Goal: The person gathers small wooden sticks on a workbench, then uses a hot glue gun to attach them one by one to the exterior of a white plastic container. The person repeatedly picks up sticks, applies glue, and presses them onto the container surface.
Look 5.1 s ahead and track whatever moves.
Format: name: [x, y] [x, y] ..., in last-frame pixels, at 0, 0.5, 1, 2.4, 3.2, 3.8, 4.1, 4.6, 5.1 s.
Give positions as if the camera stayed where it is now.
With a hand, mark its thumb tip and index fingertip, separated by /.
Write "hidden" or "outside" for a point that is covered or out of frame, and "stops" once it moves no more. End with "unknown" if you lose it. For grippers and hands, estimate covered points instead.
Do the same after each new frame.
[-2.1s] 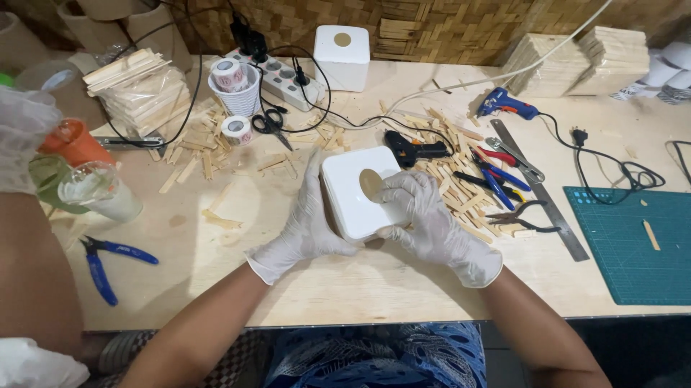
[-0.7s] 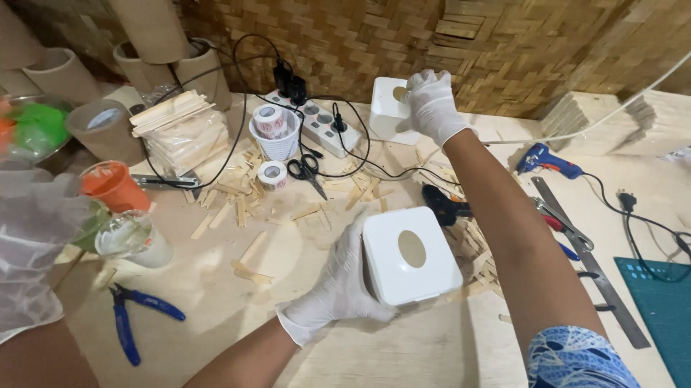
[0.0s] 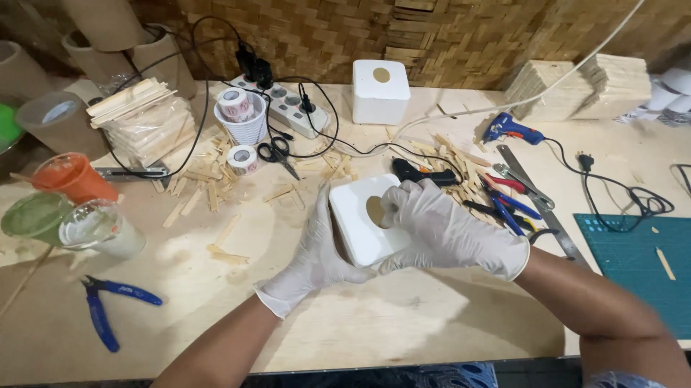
white plastic container: [365, 231] [363, 226] [376, 218] [375, 222] [374, 215] [370, 229] [351, 260] [348, 235] [348, 235]
white lid with oval hole: [376, 217] [378, 205] [423, 74] [385, 74] stops
left hand: [377, 273]/[345, 180] [389, 273]/[366, 182] [370, 271]/[341, 191] [378, 283]/[363, 198] [343, 217]/[333, 192] [353, 258]/[344, 252] [354, 304]/[342, 308] [341, 339]/[318, 301] [329, 295]/[327, 283]
right hand: [388, 262]/[397, 216] [397, 251]/[402, 222] [409, 122]/[417, 108] [458, 188]/[462, 169] [421, 261]/[434, 214] [481, 208]/[486, 196] [470, 209]/[469, 197] [464, 246]/[460, 236] [444, 223]/[442, 221]

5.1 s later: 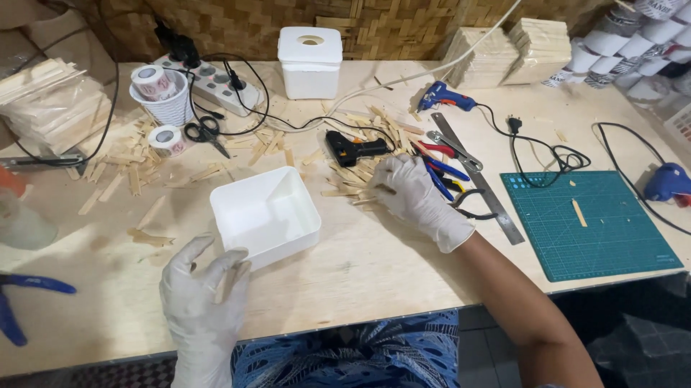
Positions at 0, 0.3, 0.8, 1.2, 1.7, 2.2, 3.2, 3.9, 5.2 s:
small wooden stick: hidden hidden hidden [414, 208] [323, 290] [303, 280] [302, 280] [292, 279] [221, 178]
left hand: [245, 268]/[241, 256] [263, 257]/[248, 233] [277, 259]/[270, 232] [286, 282]/[275, 266] [309, 303]/[305, 300] [298, 294]/[297, 294] [291, 295]/[296, 293] [283, 295]/[298, 306] [232, 189]/[239, 180]
right hand: [369, 190]/[368, 189] [388, 157]/[392, 166] [410, 182]/[406, 178] [405, 224]/[404, 223] [344, 269]/[345, 242] [364, 216]/[359, 195] [407, 174]/[397, 168] [382, 194]/[375, 186] [352, 160]/[343, 159]

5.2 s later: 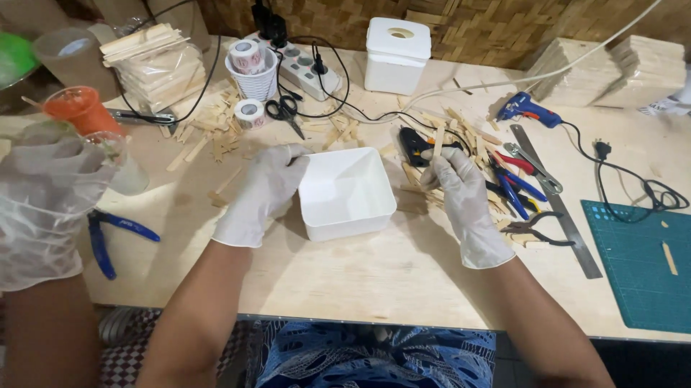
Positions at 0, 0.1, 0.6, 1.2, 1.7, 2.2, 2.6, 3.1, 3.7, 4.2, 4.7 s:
white plastic container: [347, 193] [328, 193] [326, 201] [349, 171] [362, 183] [350, 163] [339, 168] [279, 132] [328, 187] [329, 195] [340, 198]
small wooden stick: [302, 156] [304, 155] [313, 146] hidden hidden hidden hidden hidden hidden hidden hidden
small wooden stick: [438, 142] [438, 145] [430, 167] [430, 171] [430, 173] [431, 174] [434, 168] [388, 181] [421, 164] [418, 161] [413, 162]
left hand: [311, 169]/[318, 161] [305, 160]/[313, 154] [314, 139]/[323, 136] [311, 150]/[314, 147] [316, 166]/[320, 163] [301, 161]/[304, 156] [296, 161]/[300, 157] [219, 139]/[223, 129] [280, 166]/[285, 163] [285, 184]/[288, 174] [293, 191]/[296, 190]
right hand: [437, 159]/[427, 156] [437, 160]/[428, 157] [418, 177]/[414, 178] [393, 212]/[411, 174] [411, 179]/[408, 168] [410, 180]/[407, 177] [423, 173]/[411, 182] [384, 187]/[384, 184] [417, 172]/[411, 173] [400, 177]/[405, 171] [405, 177]/[412, 171]

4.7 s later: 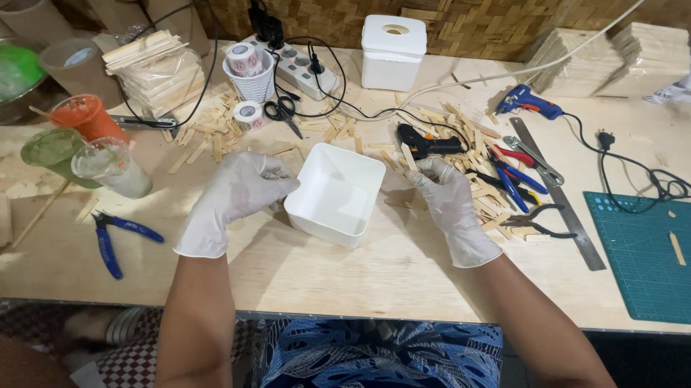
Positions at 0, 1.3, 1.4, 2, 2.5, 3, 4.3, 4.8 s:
white plastic container: [335, 194] [344, 175] [345, 174] [359, 200] stops
black hot glue gun: [425, 143] [425, 143] [425, 143] [425, 143] [425, 143] [425, 143] [431, 130] [460, 128]
small wooden stick: [409, 157] [407, 162] [404, 160] [411, 151] [393, 171] [391, 176] [413, 140] [392, 134]
left hand: [289, 188]/[292, 188] [372, 205]/[355, 211] [373, 210]/[357, 215] [369, 163]/[371, 161] [366, 160]/[362, 147] [371, 173]/[373, 178] [390, 133]/[390, 139] [372, 129]/[374, 130]
right hand: [401, 172]/[408, 166] [405, 166]/[410, 163] [398, 170]/[401, 168] [417, 165]/[411, 161] [407, 176]/[412, 170] [401, 185]/[408, 180] [439, 147]/[441, 123] [454, 150]/[457, 142]

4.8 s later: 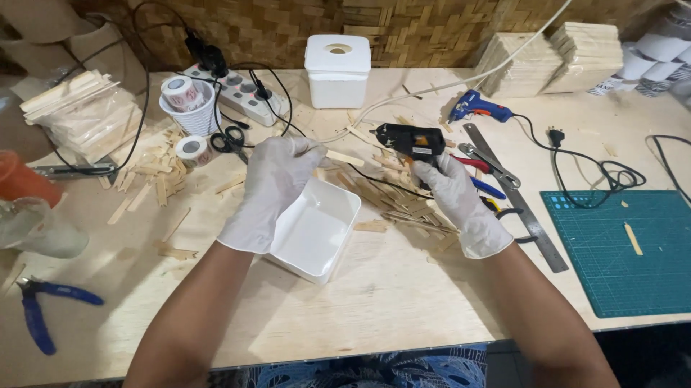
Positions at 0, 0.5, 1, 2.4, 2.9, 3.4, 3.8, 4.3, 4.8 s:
black hot glue gun: [412, 142] [396, 169] [395, 169] [396, 170] [403, 165] stops
left hand: [319, 155]/[324, 156] [325, 161]/[329, 160] [326, 166]/[332, 165] [328, 165]/[333, 162] [332, 164]/[337, 163] stops
right hand: [408, 166]/[411, 157] [387, 177]/[392, 180] [383, 175]/[389, 180] [390, 176]/[400, 192] [403, 177]/[411, 196] [405, 178]/[410, 195] [406, 178]/[409, 193] [403, 178]/[409, 199] [401, 180]/[404, 198]

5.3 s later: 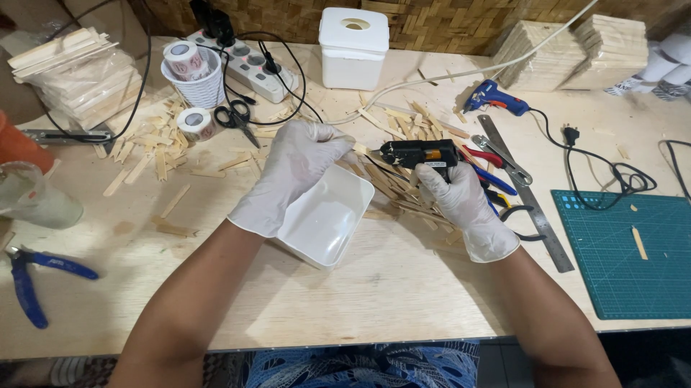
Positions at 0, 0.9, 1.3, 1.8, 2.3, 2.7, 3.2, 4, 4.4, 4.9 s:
white plastic container: [325, 217] [325, 217] [325, 217] [325, 217] [325, 217] [325, 217] [313, 206] [340, 168] [346, 170] [349, 170]
black hot glue gun: [421, 154] [414, 159] [423, 143] [400, 142] [406, 147] stops
small wooden stick: [357, 148] [356, 144] [347, 121] [368, 144] [380, 175] [384, 181] [412, 143] [394, 172] [369, 187] [366, 189]
left hand: [350, 148]/[353, 150] [344, 140]/[346, 140] [323, 116]/[326, 119] [341, 134]/[342, 140] [357, 158]/[364, 157] [357, 152]/[364, 152] [379, 228]/[361, 207] [346, 201]/[358, 171] [358, 206]/[371, 181] [351, 206]/[366, 188]
right hand: [417, 167]/[416, 186] [402, 172]/[412, 159] [419, 162]/[427, 141] [410, 153]/[412, 136] [396, 184]/[394, 179] [400, 185]/[394, 177] [421, 155]/[417, 147] [401, 188]/[410, 176] [395, 196]/[391, 183] [397, 194]/[390, 186]

